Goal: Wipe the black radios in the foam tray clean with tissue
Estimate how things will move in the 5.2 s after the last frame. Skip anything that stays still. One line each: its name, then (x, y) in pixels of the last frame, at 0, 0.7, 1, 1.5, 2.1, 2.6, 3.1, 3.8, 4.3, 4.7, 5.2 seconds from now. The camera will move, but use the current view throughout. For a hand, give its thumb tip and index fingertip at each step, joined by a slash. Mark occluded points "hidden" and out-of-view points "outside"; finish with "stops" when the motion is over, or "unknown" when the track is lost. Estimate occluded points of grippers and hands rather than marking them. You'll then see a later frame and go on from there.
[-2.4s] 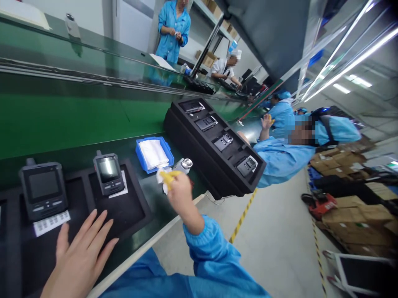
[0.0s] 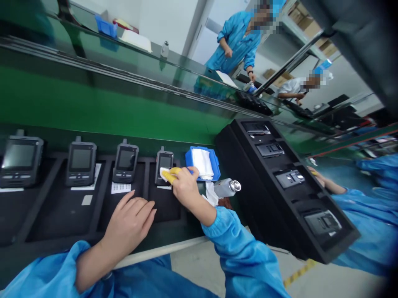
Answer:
folded white tissue: (164, 174) (119, 178) (135, 160) (126, 155) (135, 151) (133, 177) (120, 172) (126, 179) (87, 175) (81, 178) (103, 163)
left hand: (152, 210)/(155, 205) (128, 211)/(128, 193) (127, 210)/(128, 193) (125, 209)/(127, 193) (126, 209)/(128, 192) (126, 209)/(127, 192) (124, 209)/(126, 195) (121, 210)/(123, 199) (95, 221)/(89, 199) stops
right hand: (171, 183)/(165, 184) (125, 179)/(123, 179) (142, 167)/(136, 167) (134, 160)/(132, 162) (140, 156)/(139, 160) (142, 180)/(136, 181) (124, 177)/(123, 178) (134, 186)/(127, 187) (92, 179)/(92, 180) (86, 180)/(87, 180) (109, 169)/(106, 172)

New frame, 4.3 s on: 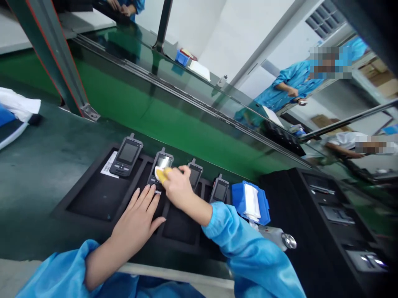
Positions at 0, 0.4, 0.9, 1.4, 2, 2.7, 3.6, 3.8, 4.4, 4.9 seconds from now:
folded white tissue: (159, 173) (154, 174) (170, 166) (173, 142) (156, 175) (133, 153) (121, 171) (128, 149) (126, 142) (132, 146)
left hand: (163, 218)/(159, 195) (163, 217)/(158, 196) (163, 216)/(158, 198) (162, 216)/(158, 198) (161, 215)/(157, 198) (133, 206)/(127, 186) (133, 205)/(127, 186) stops
right hand: (163, 178)/(160, 178) (158, 177)/(156, 177) (175, 174)/(169, 174) (173, 145)/(173, 150) (162, 182)/(158, 182) (144, 159)/(139, 160) (128, 170)/(126, 169) (131, 157)/(131, 160) (132, 152)/(132, 156) (138, 158)/(135, 161)

